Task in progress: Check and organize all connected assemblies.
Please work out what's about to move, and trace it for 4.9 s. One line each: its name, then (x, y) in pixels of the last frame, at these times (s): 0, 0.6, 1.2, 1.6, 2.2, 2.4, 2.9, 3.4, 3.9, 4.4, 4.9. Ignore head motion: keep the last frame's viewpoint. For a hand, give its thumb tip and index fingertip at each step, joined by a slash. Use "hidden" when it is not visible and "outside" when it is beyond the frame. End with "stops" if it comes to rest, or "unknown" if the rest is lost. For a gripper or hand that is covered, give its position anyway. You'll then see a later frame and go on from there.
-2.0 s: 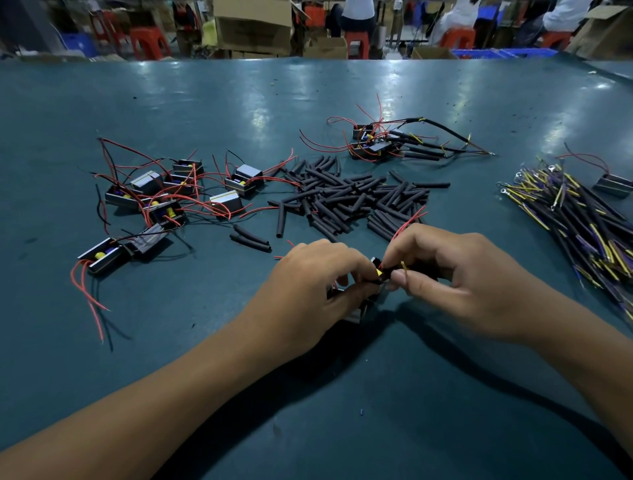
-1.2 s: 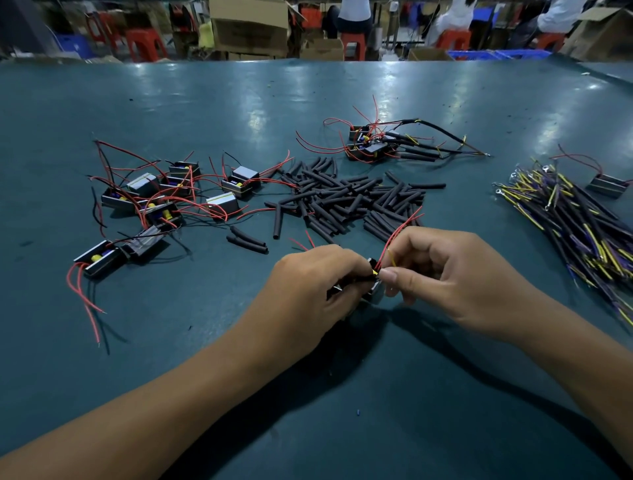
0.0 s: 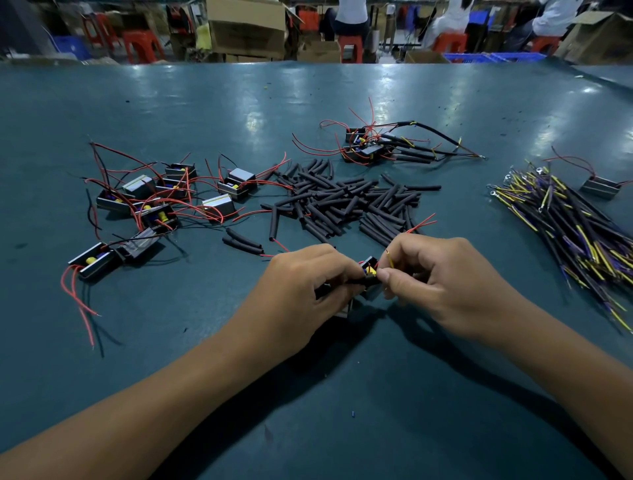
wired module assembly with black-sleeved cable: (362, 283) (365, 281) (360, 282) (360, 281) (355, 294) (360, 293) (358, 289) (358, 295) (353, 297) stops

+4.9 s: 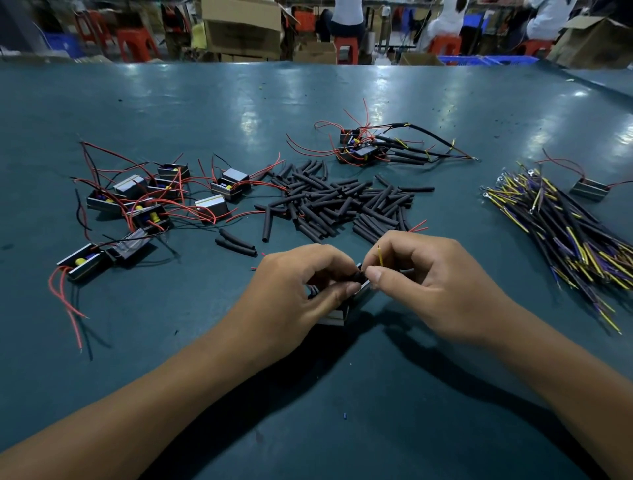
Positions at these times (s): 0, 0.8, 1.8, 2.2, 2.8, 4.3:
wired module assembly with black-sleeved cable: (346, 301) (354, 291) (381, 72) (377, 133) (370, 140) (370, 140)
black module with red and black wires: (234, 178) (234, 178) (234, 178) (234, 178) (234, 178) outside
black module with red and black wires: (224, 188) (224, 188) (224, 188) (224, 188) (224, 188) (332, 275)
left hand: (355, 283)/(355, 274) (353, 281)/(353, 266) (373, 38)/(367, 50) (373, 111)/(363, 116) (214, 165)/(218, 158) (379, 24)/(349, 43)
right hand: (368, 269)/(370, 279) (373, 261)/(371, 266) (383, 237)/(378, 220) (386, 240)/(379, 225) (373, 244)/(369, 233) (358, 261)/(336, 229)

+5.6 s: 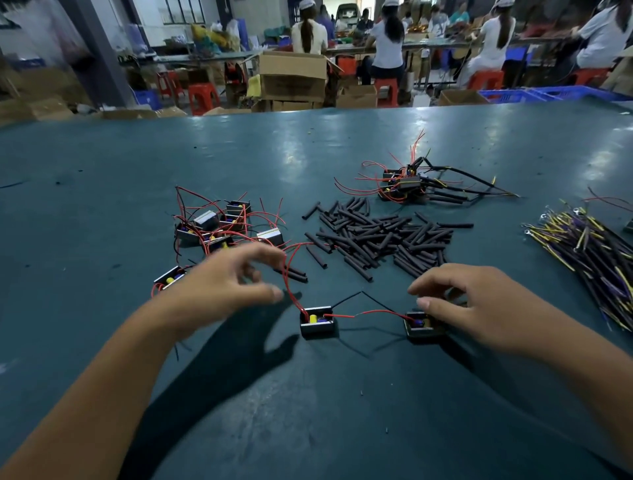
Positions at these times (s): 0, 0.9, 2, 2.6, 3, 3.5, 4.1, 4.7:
black module with red and black wires: (318, 322) (320, 308) (329, 310) (330, 312) (340, 321) (355, 332) (360, 328) hidden
black module with red and black wires: (424, 326) (429, 328) (429, 328) (429, 328) (429, 335) (410, 330) (425, 346) (424, 351)
left hand: (284, 292)/(290, 262) (351, 308)/(346, 311) (360, 309)/(356, 309) (360, 308)/(357, 310) (367, 308)/(364, 310) (376, 309)/(374, 304) (381, 306)/(384, 312) (384, 312)/(382, 318)
right hand: (418, 301)/(410, 296) (354, 275)/(372, 271) (358, 261)/(367, 261) (417, 286)/(409, 287) (389, 305)/(396, 304) (383, 304)/(381, 311) (391, 295)/(380, 290) (392, 303)/(396, 306)

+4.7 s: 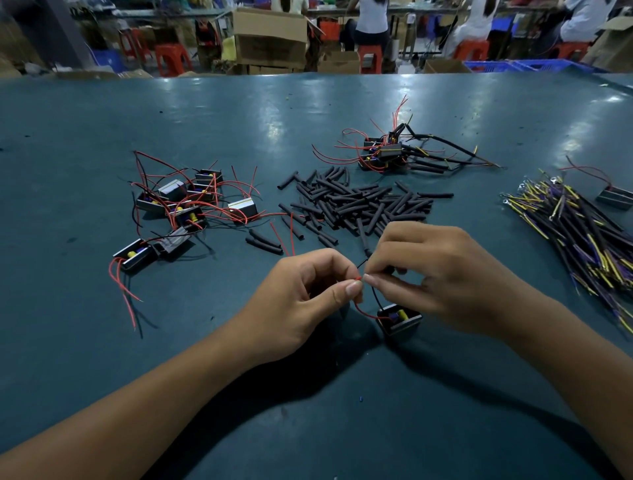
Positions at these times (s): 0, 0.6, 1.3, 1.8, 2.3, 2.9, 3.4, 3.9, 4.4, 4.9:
black module with red and black wires: (399, 319) (392, 321) (391, 321) (388, 325) (383, 321) stops
short black heat-shrink tube: (367, 248) (372, 252) (375, 252) (377, 252) (377, 256) (377, 261) (373, 263) (367, 264) (378, 255) (361, 274)
right hand: (367, 272)/(372, 275) (378, 257)/(372, 260) (365, 273)/(381, 286) (378, 261)/(376, 261) (381, 252)/(370, 258) (381, 262)/(388, 258) (377, 259)/(384, 258) (372, 253)/(382, 267) (386, 242)/(390, 257) (362, 282)/(360, 283)

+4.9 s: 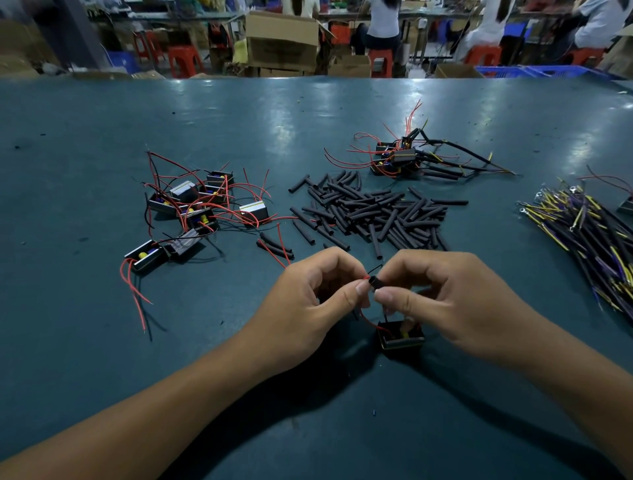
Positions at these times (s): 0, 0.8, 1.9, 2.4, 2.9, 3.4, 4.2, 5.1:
short black heat-shrink tube: (377, 283) (402, 273) (385, 270) (379, 274) (383, 272) (381, 271) (377, 276) (381, 272)
right hand: (378, 292)/(375, 292) (399, 273)/(394, 260) (394, 270)/(398, 268) (386, 275)/(390, 270) (391, 271)/(395, 268) (391, 262)/(394, 271) (381, 260)/(389, 275) (389, 251)/(392, 272)

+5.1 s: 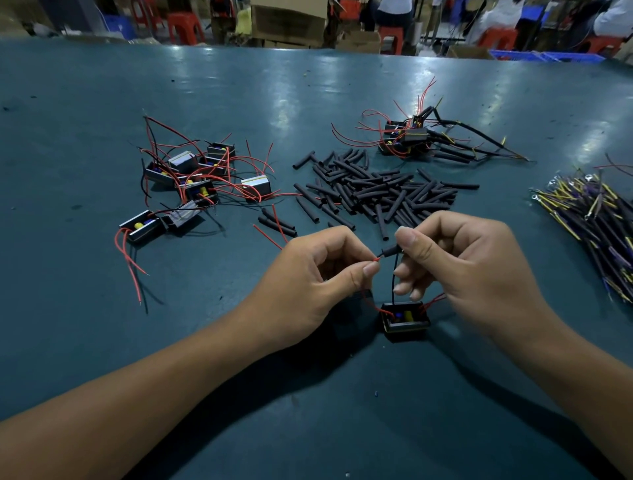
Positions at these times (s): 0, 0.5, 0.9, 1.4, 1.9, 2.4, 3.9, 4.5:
black module with red and black wires: hidden (363, 291) (364, 293) (360, 299) (352, 306) (349, 299) (356, 305) (347, 325)
black module with red and black wires: (405, 318) (409, 320) (410, 319) (415, 323) (416, 325) (421, 330) (423, 329) (408, 341)
short black heat-shrink tube: (392, 251) (380, 265) (383, 254) (380, 263) (383, 266) (382, 279) hidden hidden
left hand: (373, 268)/(369, 270) (378, 276)/(366, 258) (376, 275)/(368, 254) (375, 279)/(369, 253) (379, 282)/(366, 268) (375, 302)/(369, 269) (390, 284)/(389, 284) (385, 281)/(386, 292)
right hand: (401, 229)/(403, 252) (380, 248)/(387, 255) (383, 238)/(398, 256) (383, 263)/(390, 264) (383, 269)/(390, 274) (387, 281)/(390, 276) (403, 268)/(403, 271) (406, 271)/(410, 273)

